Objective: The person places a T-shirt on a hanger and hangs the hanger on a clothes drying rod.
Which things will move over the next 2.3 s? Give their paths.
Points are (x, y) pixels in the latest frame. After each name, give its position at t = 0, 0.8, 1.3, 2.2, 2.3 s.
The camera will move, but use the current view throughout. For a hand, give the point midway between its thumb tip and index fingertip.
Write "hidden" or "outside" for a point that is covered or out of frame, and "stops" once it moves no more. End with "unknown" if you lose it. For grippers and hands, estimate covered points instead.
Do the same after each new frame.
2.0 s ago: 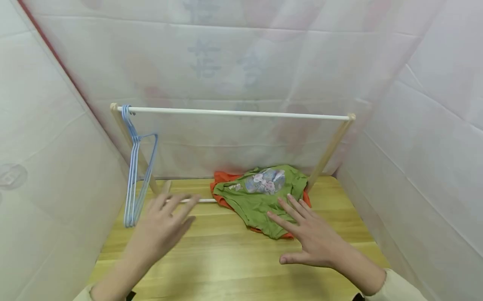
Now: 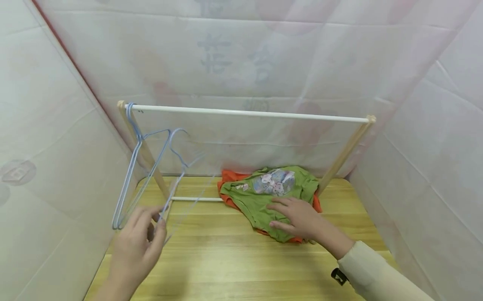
light blue wire hanger: (181, 184) (219, 208) (214, 216) (221, 218) (223, 218)
green printed T-shirt: (272, 199) (280, 197) stops
left hand: (164, 219) (204, 248) (198, 261) (204, 261) (208, 257)
right hand: (271, 218) (240, 198) (236, 198) (245, 186) (247, 186)

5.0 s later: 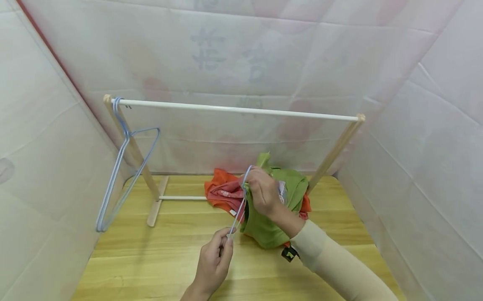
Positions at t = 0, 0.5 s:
right hand: (250, 182) (273, 147)

